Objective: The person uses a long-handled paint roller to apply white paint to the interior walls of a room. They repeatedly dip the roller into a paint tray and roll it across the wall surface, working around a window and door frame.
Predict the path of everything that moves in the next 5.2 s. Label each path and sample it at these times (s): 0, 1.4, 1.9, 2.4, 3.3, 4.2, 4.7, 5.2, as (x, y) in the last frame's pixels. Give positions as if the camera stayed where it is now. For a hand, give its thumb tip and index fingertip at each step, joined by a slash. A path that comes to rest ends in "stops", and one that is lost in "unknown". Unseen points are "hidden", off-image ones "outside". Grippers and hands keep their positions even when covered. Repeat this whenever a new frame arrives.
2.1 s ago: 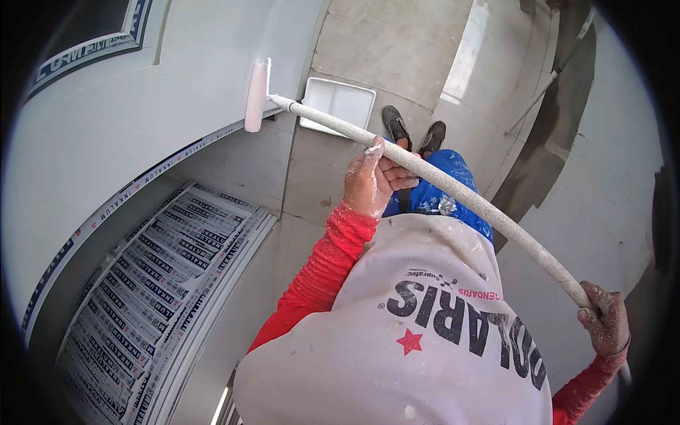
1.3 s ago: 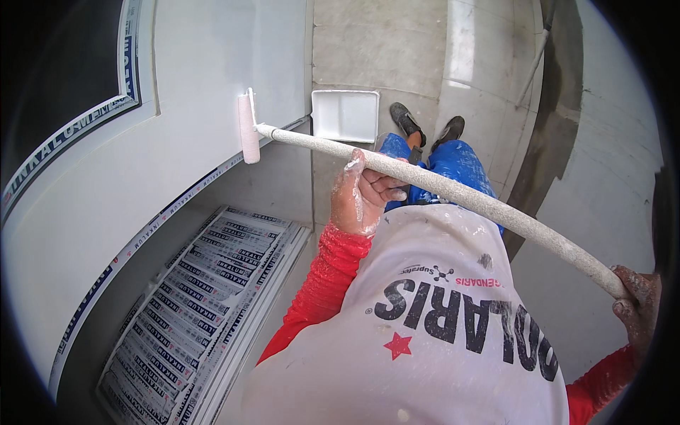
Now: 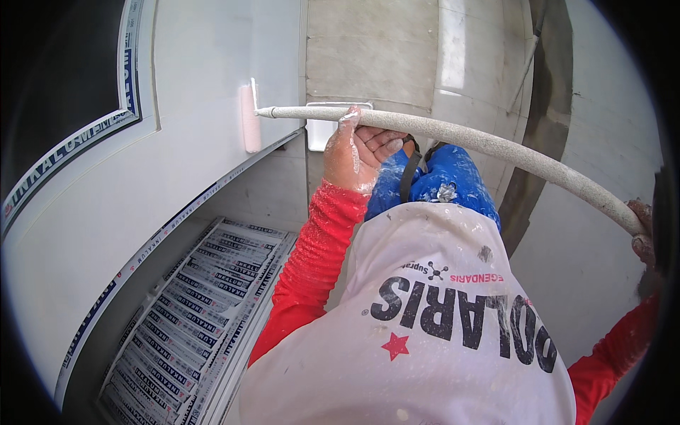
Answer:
long-handled paint roller: (452, 133) (427, 107) (447, 126) (457, 96) (465, 80) outside (456, 40) (445, 5)
left hand: (350, 108)/(375, 111) (351, 89)/(373, 95) (343, 85)/(353, 88) (354, 75)/(365, 80) (347, 57)/(355, 62) outside (346, 32)/(356, 37) (347, 17)/(356, 22)
right hand: (635, 241)/(632, 202) (639, 258)/(643, 216) (473, 134)/(480, 127) (558, 138)/(550, 118) (509, 80)/(509, 74) unknown

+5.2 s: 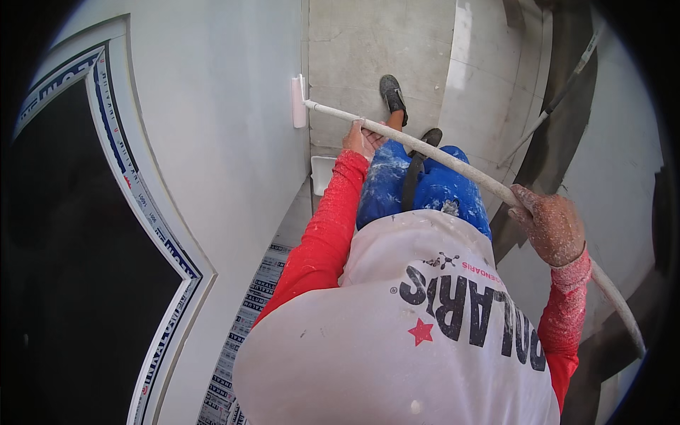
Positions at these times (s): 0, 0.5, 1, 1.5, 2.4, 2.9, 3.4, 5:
long-handled paint roller: (459, 167) (489, 215) (465, 160) (476, 119) (470, 118) (489, 82) (514, 48) (507, 33)
left hand: (359, 119)/(368, 121) (369, 153)/(388, 154) (354, 101)/(358, 105) (351, 78)/(362, 83) (345, 76)/(356, 81) (358, 46)/(367, 52) (356, 24)/(382, 33) outside
right hand: (520, 217)/(521, 194) (596, 307)/(603, 280) (492, 183)/(497, 171) (529, 146)/(530, 135) (502, 124)/(508, 115) (522, 81)/(523, 73) unknown

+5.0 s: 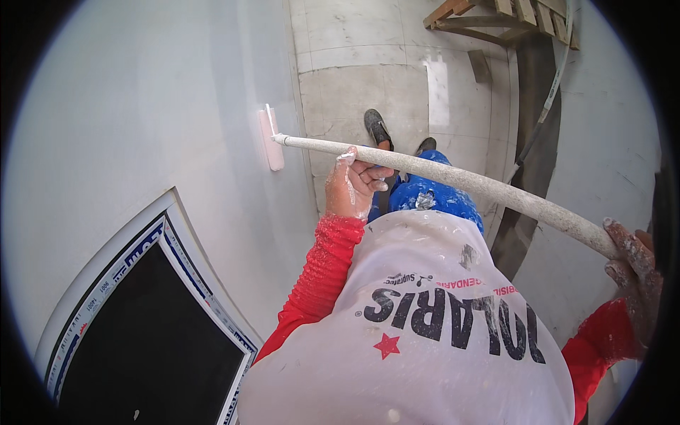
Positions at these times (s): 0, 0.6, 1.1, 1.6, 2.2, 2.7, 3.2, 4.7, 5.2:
long-handled paint roller: (452, 176) (450, 131) (455, 90) (462, 97) (458, 115) (448, 112) (409, 228) (414, 280) (399, 308)
left hand: (346, 148)/(366, 150) (347, 108)/(359, 113) (343, 86)/(358, 92) (343, 79)/(364, 87) (354, 101)/(364, 104) (374, 125)/(387, 122) (351, 272)/(356, 264) (352, 254)/(358, 251) (335, 280)/(341, 276)

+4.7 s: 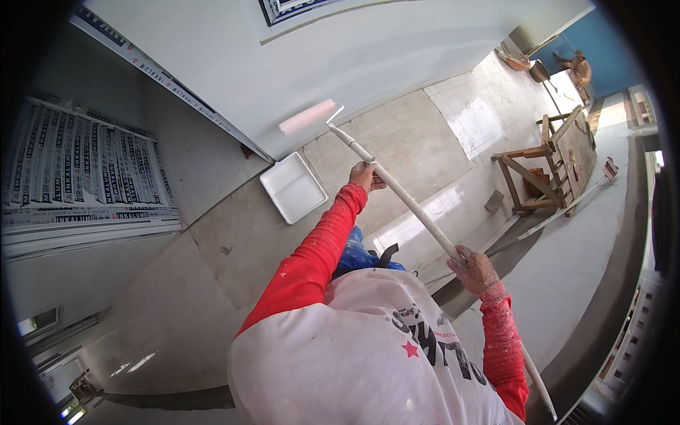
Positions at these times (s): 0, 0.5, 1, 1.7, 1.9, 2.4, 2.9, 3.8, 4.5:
long-handled paint roller: (425, 220) (433, 205) (444, 189) (481, 141) (493, 131) (508, 136) (454, 207) (366, 218) (296, 385)
left hand: (375, 158)/(377, 165) (378, 135)/(380, 143) (384, 110)/(383, 121) (408, 64)/(414, 77) (416, 54)/(423, 69) (427, 57)/(433, 69) (322, 126)/(349, 128) (213, 192)/(222, 200) outside
right hand: (451, 263)/(457, 251) (465, 265)/(470, 251) (494, 285)/(497, 265) (573, 310)/(576, 284) (588, 316)/(589, 293) (596, 322)/(601, 295) (519, 289)/(523, 269) (483, 237)/(490, 230) (386, 330)/(401, 320)

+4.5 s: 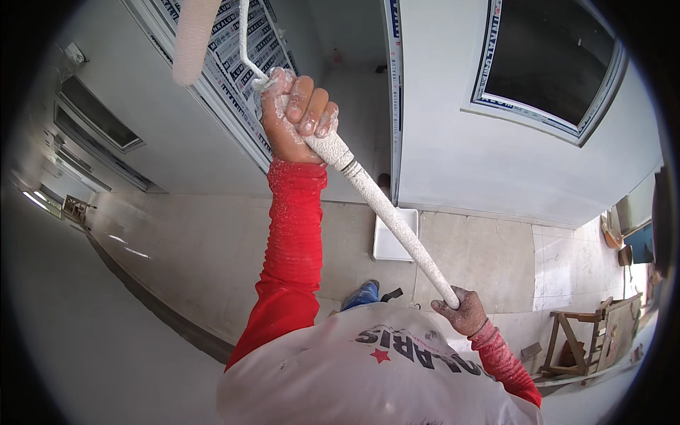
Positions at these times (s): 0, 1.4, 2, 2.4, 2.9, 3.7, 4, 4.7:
long-handled paint roller: (391, 218) (412, 158) (426, 166) (428, 207) (413, 265) (407, 300) (410, 296) (394, 262)
left hand: (274, 74)/(278, 98) (387, 38)/(392, 57) (395, 18)/(408, 42) (416, 67)/(415, 96) (266, 152)/(270, 163) (371, 259)/(370, 261) (301, 286)/(299, 290) (312, 287)/(310, 289)
right hand: (432, 309)/(445, 314) (418, 246)/(424, 249) (426, 235)/(433, 235) (415, 254)/(420, 241) (465, 310)/(472, 308) (407, 356)/(412, 363) (409, 342)/(411, 348) (396, 284)/(400, 289)

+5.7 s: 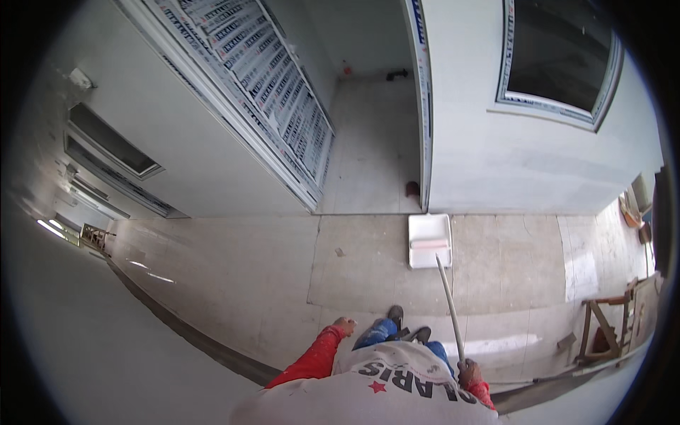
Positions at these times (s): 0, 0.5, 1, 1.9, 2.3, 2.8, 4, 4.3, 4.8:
long-handled paint roller: (452, 310) (455, 295) (454, 318) (451, 322) (455, 309) (456, 323) (451, 309) (449, 314) (451, 318)
left hand: (354, 323)/(353, 327) (342, 332)/(342, 334) (342, 333)/(344, 336) (352, 312)/(352, 314) (351, 318)/(351, 320) (345, 322)/(345, 323) (357, 311)/(357, 314) (346, 311)/(347, 314) (366, 302)/(365, 306)
right hand: (458, 359)/(460, 365) (458, 323)/(459, 330) (457, 357)/(461, 359) (453, 365)/(458, 366) (459, 344)/(459, 349) (461, 365)/(463, 371) (453, 354)/(457, 359) (453, 364)/(460, 366) (453, 367)/(458, 371)

